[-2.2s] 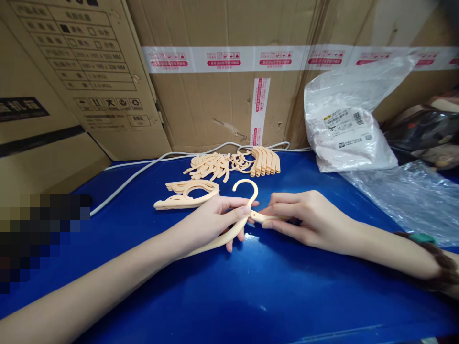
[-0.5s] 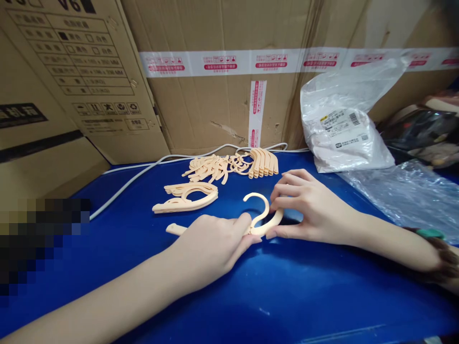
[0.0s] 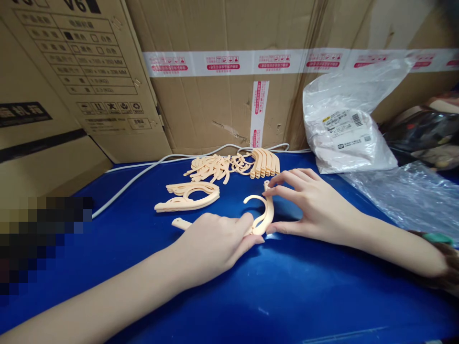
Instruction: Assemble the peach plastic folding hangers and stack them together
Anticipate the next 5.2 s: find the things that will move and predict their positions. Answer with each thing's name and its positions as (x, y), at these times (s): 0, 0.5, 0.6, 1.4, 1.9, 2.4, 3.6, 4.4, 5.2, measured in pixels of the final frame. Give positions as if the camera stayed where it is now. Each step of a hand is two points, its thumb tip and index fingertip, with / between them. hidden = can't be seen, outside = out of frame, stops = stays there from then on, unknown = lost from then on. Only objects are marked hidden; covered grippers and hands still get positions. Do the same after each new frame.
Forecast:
peach folding hanger with hook: (258, 227) (258, 228) (259, 228) (275, 229) (279, 225) (279, 218) (258, 212) (281, 189) (264, 204)
small curved peach hanger clip: hidden hidden hidden hidden hidden hidden (189, 173) (214, 154) (238, 210)
left hand: (259, 236)/(241, 238) (258, 239)/(243, 237) (258, 239)/(243, 237) (263, 249)/(247, 241) (252, 233)/(245, 231) (246, 223)/(246, 224) (190, 170)/(187, 174) (202, 162)/(196, 168) (225, 208)/(231, 210)
right hand: (267, 232)/(265, 198) (268, 231)/(261, 214) (269, 230)/(259, 219) (269, 214)/(267, 213) (280, 202)/(273, 207) (280, 199)/(275, 205) (264, 228)/(258, 222) (268, 216)/(268, 215) (271, 214)/(265, 214)

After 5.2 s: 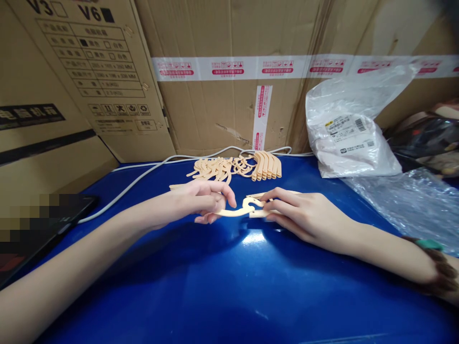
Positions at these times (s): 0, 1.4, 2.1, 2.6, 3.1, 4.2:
peach folding hanger with hook: (264, 206) (279, 194) (281, 197) (281, 196) (280, 194) (277, 197)
small curved peach hanger clip: (238, 211) (243, 210) (238, 217) (239, 217) (241, 218) (242, 222)
left hand: (226, 209)/(231, 210) (236, 211)/(233, 220) (246, 223)/(226, 234) (238, 223)/(227, 235) (241, 222)/(230, 237) (246, 228)/(230, 230)
right hand: (270, 216)/(265, 216) (267, 227)/(263, 223) (268, 228)/(263, 223) (271, 229)/(258, 220) (270, 228)/(255, 218) (268, 229)/(256, 221)

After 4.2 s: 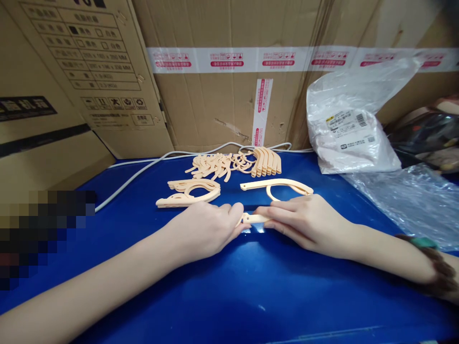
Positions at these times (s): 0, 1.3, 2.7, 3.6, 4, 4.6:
peach folding hanger with hook: (278, 192) (277, 193) (277, 191) (278, 193) (278, 193) (266, 194)
small curved peach hanger clip: (242, 218) (244, 219) hidden hidden (239, 220) (231, 214)
left hand: (246, 223)/(230, 226) (246, 222)/(231, 225) (246, 227)/(231, 229) (245, 220)/(233, 224) (244, 221)/(230, 229) (238, 213)/(227, 219)
right hand: (269, 225)/(256, 217) (269, 226)/(252, 217) (267, 227)/(250, 217) (271, 227)/(250, 211) (277, 227)/(250, 207) (287, 204)/(272, 201)

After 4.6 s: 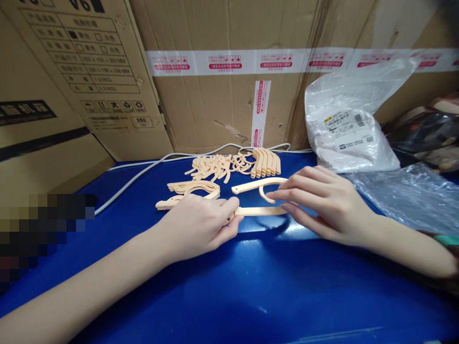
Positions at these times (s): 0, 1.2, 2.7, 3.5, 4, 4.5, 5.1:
peach folding hanger with hook: (265, 196) (280, 222) (283, 223) (285, 221) (285, 221) (278, 230) (261, 239)
small curved peach hanger clip: (231, 216) (238, 246) (256, 213) (265, 217) (256, 217) (247, 216) (246, 214)
left hand: (237, 215)/(226, 221) (233, 241)/(243, 239) (228, 222)/(254, 229) (248, 239)/(259, 234) (245, 236)/(262, 232) (233, 214)/(251, 207) (239, 217)/(243, 209)
right hand: (286, 206)/(271, 202) (276, 203)/(269, 203) (280, 197)/(273, 196) (279, 198)/(270, 195) (277, 201)/(270, 198) (277, 219)/(275, 220) (269, 257)/(276, 239)

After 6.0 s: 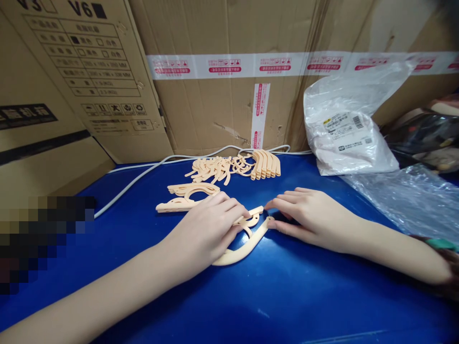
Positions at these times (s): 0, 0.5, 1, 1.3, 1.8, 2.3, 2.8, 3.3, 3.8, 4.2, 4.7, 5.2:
peach folding hanger with hook: (240, 243) (241, 238) (240, 235) (240, 235) (240, 235) (240, 235) (247, 239) (241, 232) (252, 244) (254, 242) (257, 224) (254, 219)
small curved peach hanger clip: (250, 221) (250, 217) (249, 217) (249, 217) (249, 217) (249, 217) (257, 215) (250, 209) hidden hidden hidden hidden
small curved peach hanger clip: hidden hidden hidden hidden (215, 170) (228, 176) (282, 202) (291, 199) (275, 193) (274, 196) (276, 197) (277, 205)
left hand: (243, 224)/(247, 225) (241, 216)/(241, 222) (235, 202)/(233, 203) (213, 173)/(207, 179) (217, 170)/(209, 175) (229, 173)/(220, 179) (252, 213)/(250, 218) (237, 209)/(236, 210) (268, 260)/(261, 237) (264, 253)/(256, 250) (260, 231)/(249, 239) (258, 222)/(251, 231)
right hand: (269, 225)/(266, 213) (272, 258)/(282, 250) (274, 267)/(271, 245) (274, 264)/(271, 247) (276, 258)/(273, 245) (277, 249)/(258, 220) (287, 201)/(273, 197) (280, 210)/(299, 206) (278, 199)/(292, 213) (276, 201)/(290, 215) (277, 202)/(292, 216) (280, 207)/(288, 223)

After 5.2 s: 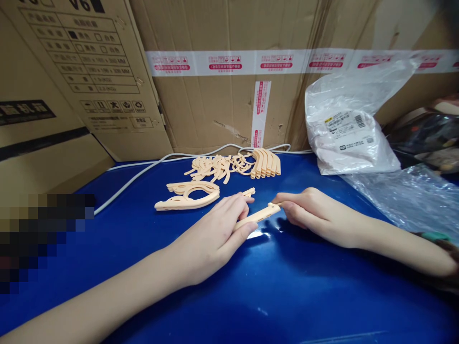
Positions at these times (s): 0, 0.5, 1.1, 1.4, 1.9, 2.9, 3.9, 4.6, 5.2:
peach folding hanger with hook: (252, 218) (252, 219) (255, 218) (256, 219) (257, 222) (255, 220) (258, 225) (260, 243) (246, 237)
small curved peach hanger clip: (276, 204) (281, 204) (278, 208) (275, 209) (279, 213) (279, 211) (287, 221) (296, 241) (295, 253)
left hand: (256, 222)/(249, 230) (255, 222)/(252, 226) (254, 226)/(253, 235) (255, 225)/(258, 232) (254, 229)/(264, 224) (253, 229)/(259, 226) (255, 233)/(257, 239) (257, 235)/(256, 244) (247, 231)/(253, 213)
right hand: (279, 206)/(287, 223) (273, 213)/(286, 225) (271, 214)/(278, 226) (275, 218)/(275, 219) (276, 221)/(291, 224) (270, 217)/(288, 228) (274, 227)/(292, 229) (279, 247)/(301, 247) (281, 304)/(293, 258)

